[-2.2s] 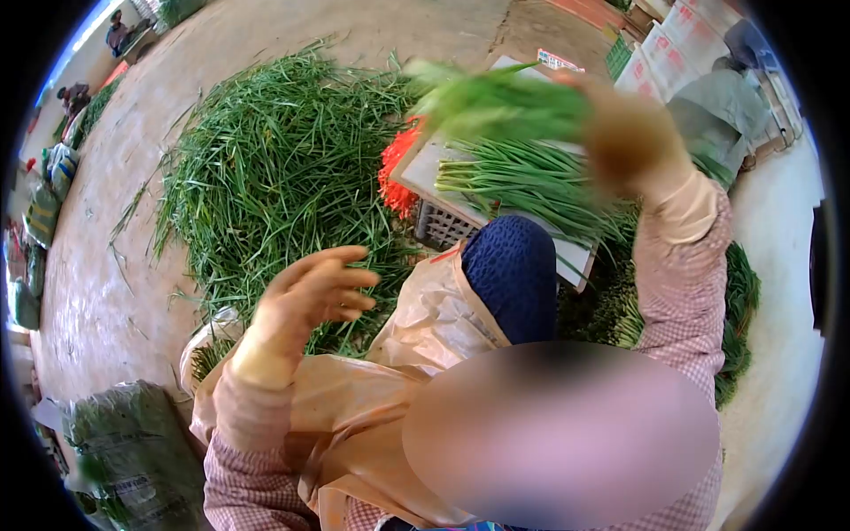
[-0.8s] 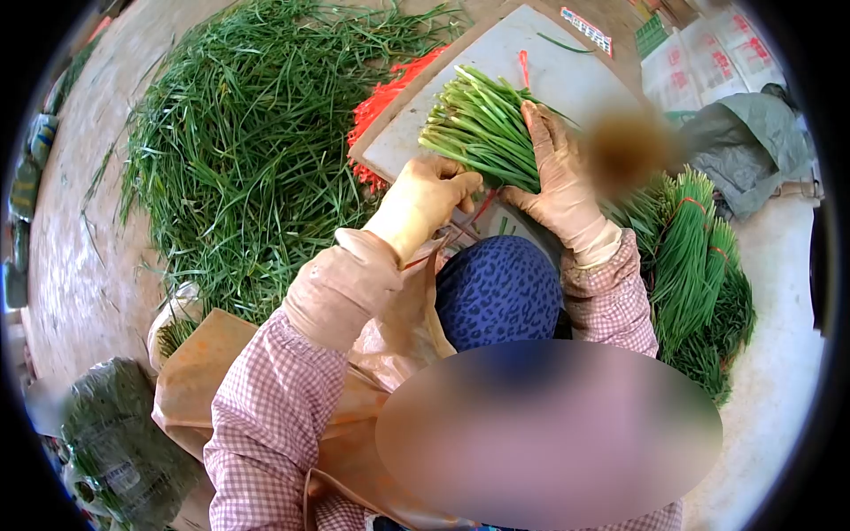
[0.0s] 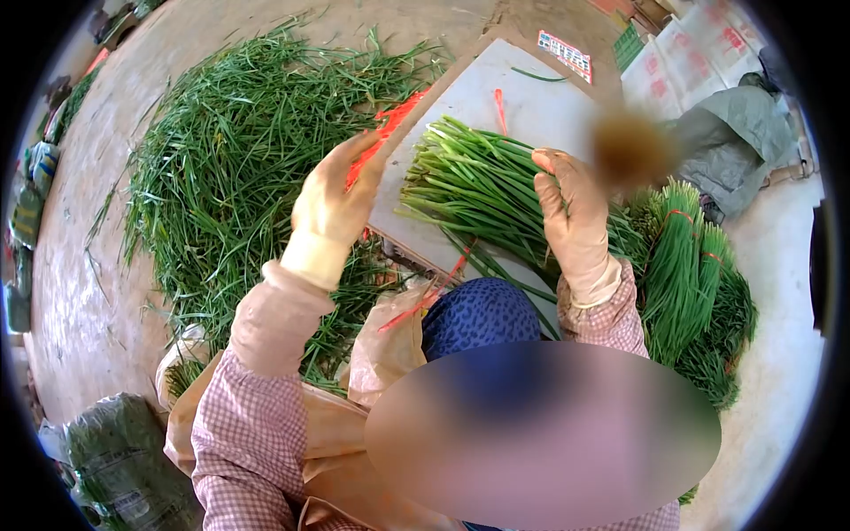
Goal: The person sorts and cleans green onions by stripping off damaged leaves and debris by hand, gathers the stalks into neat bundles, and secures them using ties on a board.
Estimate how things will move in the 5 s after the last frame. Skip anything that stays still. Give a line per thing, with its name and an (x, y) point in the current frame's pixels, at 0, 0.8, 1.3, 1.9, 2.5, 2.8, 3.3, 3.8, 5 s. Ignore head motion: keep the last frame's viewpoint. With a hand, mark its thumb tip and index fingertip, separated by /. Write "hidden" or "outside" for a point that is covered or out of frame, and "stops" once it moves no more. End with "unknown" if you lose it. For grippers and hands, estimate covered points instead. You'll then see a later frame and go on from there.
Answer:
bunch of green onions: (491, 179) (480, 178) (455, 172) (488, 172) stops
left hand: (377, 160)/(366, 136) (532, 235)/(537, 176) (512, 233)/(511, 190) (223, 437)/(222, 424) (227, 393)/(192, 386) (233, 413)/(196, 396) (234, 398)/(197, 392) (231, 393)/(196, 389) (233, 412)/(195, 402)
right hand: (536, 181)/(542, 153) (484, 138)/(483, 133) (344, 155)/(339, 147) (190, 428)/(193, 424) (271, 449)/(263, 445) (266, 408)/(263, 402) (251, 321)/(245, 305) (210, 357)/(214, 352) (176, 398)/(182, 369)

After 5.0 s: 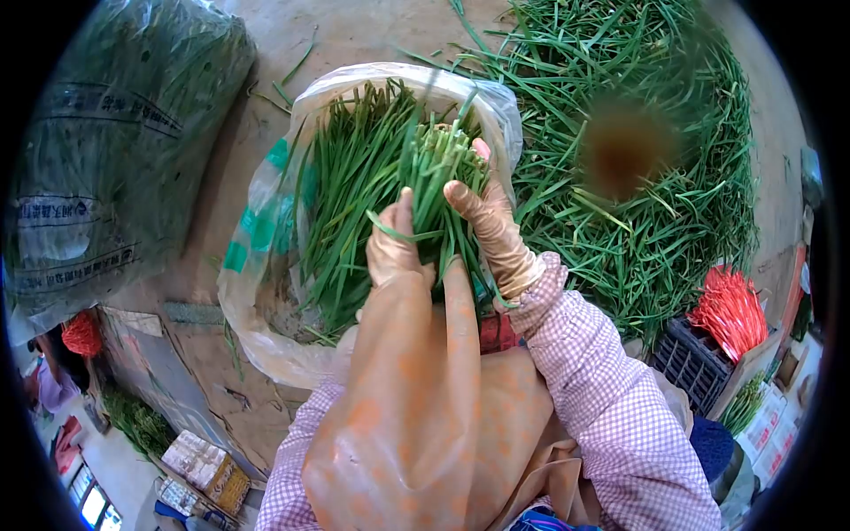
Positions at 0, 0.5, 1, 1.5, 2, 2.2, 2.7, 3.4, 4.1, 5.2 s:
bunch of green onions: (438, 192) (460, 233) (472, 233) (494, 246) (485, 247) (473, 238) (493, 268) (769, 231) (705, 447) hidden
left hand: (434, 257)/(401, 186) (381, 238)/(361, 211) (499, 249)/(454, 179) (499, 307)/(488, 229) (503, 286)/(466, 204) (483, 288)/(453, 209) (453, 236)/(463, 227) (749, 216)/(650, 4) outside/(703, 483) (725, 500)/(699, 524)
right hand: (448, 182)/(473, 142) (498, 223)/(503, 192) (496, 237)/(502, 184) (483, 214)/(495, 192) (471, 227)/(485, 198) (440, 265)/(470, 181) (502, 239)/(513, 212) unknown

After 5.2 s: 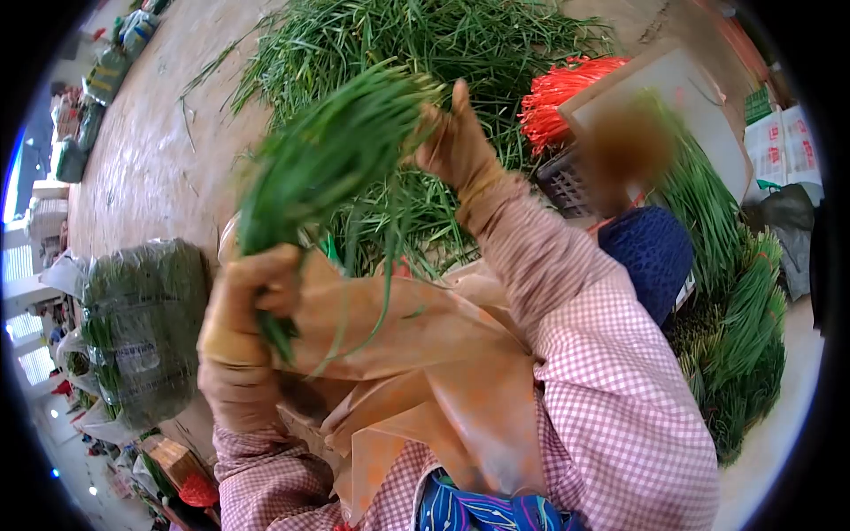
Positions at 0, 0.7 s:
bunch of green onions: (325, 153) (264, 147)
left hand: (279, 244)/(266, 277) (226, 161)/(217, 146)
right hand: (450, 88)/(407, 108) (312, 165)/(231, 202)

